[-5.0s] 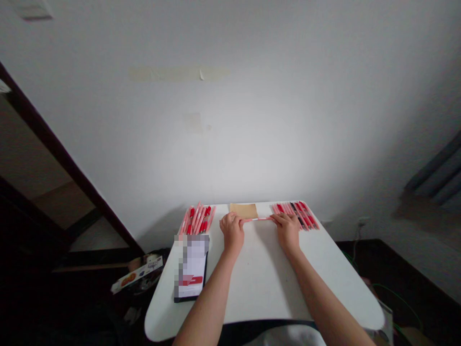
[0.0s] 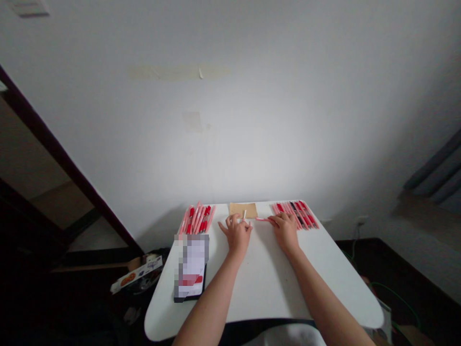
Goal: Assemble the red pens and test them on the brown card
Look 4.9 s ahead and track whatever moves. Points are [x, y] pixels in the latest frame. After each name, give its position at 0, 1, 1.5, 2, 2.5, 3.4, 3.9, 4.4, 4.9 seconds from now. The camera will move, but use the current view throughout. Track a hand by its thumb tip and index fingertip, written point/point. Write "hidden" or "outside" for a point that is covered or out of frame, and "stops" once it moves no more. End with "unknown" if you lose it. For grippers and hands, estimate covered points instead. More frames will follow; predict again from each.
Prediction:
pink pen upper barrel with red clip: [264, 220] [263, 222] [262, 224] [262, 223] [263, 222] [264, 220] [264, 221] [264, 232] [263, 231]
left hand: [251, 227]/[249, 229] [252, 230]/[251, 225] [254, 230]/[254, 227] [255, 230]/[255, 227] [253, 229]/[254, 230] [253, 229]/[253, 229] [243, 222]/[243, 221] stops
right hand: [271, 220]/[268, 219] [272, 220]/[268, 219] [270, 221]/[265, 219] [271, 220]/[264, 218] [275, 219]/[268, 218] [274, 219]/[271, 218] [274, 222]/[267, 220] [270, 226]/[263, 226] [265, 226]/[259, 222]

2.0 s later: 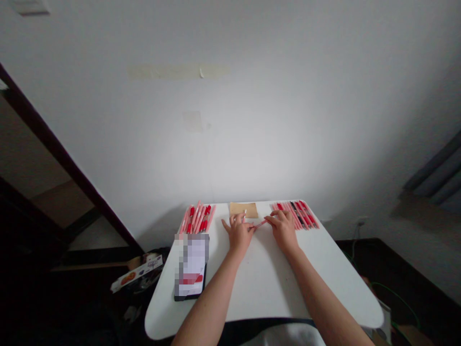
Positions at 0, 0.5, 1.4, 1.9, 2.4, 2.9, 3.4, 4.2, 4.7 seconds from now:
white pen refill: [245, 211] [245, 211] [245, 212] [244, 212] [245, 212] [245, 213] [245, 213] [246, 213] [255, 213]
left hand: [255, 229]/[255, 226] [253, 229]/[254, 229] [253, 229]/[253, 229] [243, 222]/[242, 221] [242, 222]/[240, 221] [243, 222]/[241, 223] [243, 222]/[241, 225] [242, 224]/[241, 226] [247, 221]/[246, 222]

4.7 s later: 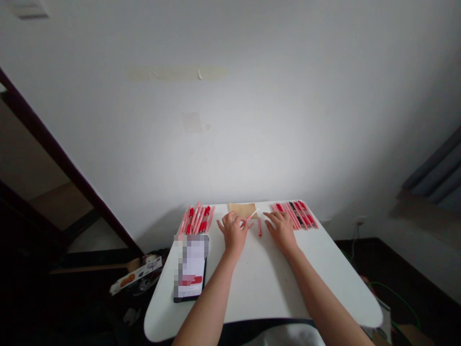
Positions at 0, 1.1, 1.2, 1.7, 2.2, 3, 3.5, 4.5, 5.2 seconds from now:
pink pen lower barrel: [248, 220] [251, 220] [250, 220] [245, 221] [238, 221] [238, 224] [240, 223] hidden hidden
left hand: [246, 221]/[245, 222] [249, 224]/[249, 222] [248, 223]/[248, 222] [244, 222]/[244, 221] [238, 220]/[236, 223] [236, 223]/[234, 223] [242, 224]/[239, 221] [249, 227]/[249, 223] [245, 227]/[243, 226]

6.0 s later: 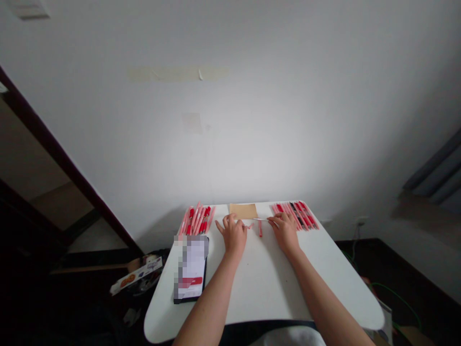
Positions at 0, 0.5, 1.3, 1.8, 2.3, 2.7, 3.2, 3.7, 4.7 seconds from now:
white pen refill: [260, 219] [260, 220] [257, 224] [252, 217] [245, 220] stops
left hand: [247, 227]/[244, 227] [247, 228]/[244, 227] [252, 229]/[251, 226] [246, 225]/[246, 227] [244, 230]/[243, 224] [244, 230]/[242, 225] [245, 230]/[243, 227] [236, 222]/[236, 219] [235, 224]/[236, 221]

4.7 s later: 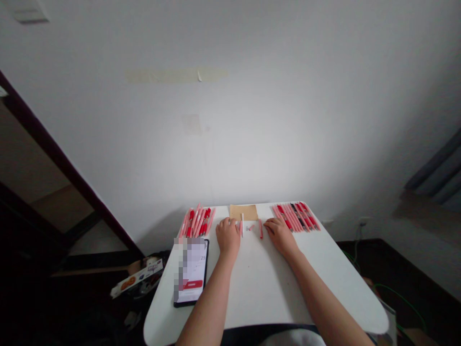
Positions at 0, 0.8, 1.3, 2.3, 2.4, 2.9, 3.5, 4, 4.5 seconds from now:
left hand: [235, 226]/[236, 222] [235, 226]/[236, 221] [235, 226]/[236, 221] [251, 229]/[251, 226] [252, 230]/[252, 227] [252, 228]/[252, 229] [249, 225]/[249, 224] stops
right hand: [268, 226]/[262, 226] [258, 230]/[257, 222] [257, 231]/[256, 226] [267, 223]/[267, 218] [269, 223]/[270, 220] [267, 227]/[268, 223] [270, 227]/[266, 227] [270, 223]/[266, 222] [264, 225]/[261, 224]

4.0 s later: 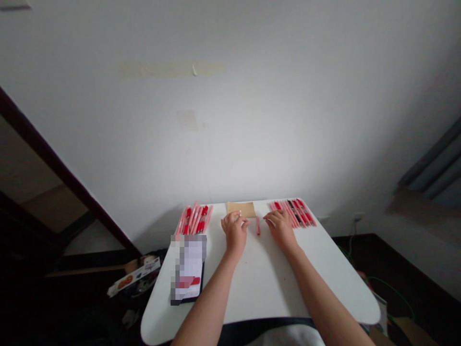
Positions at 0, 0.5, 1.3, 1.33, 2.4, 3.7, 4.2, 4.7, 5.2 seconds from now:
pink pen upper barrel with red clip: [258, 227] [258, 227] [258, 227] [258, 227] [258, 227] [258, 227] [259, 231] [259, 223] [261, 217]

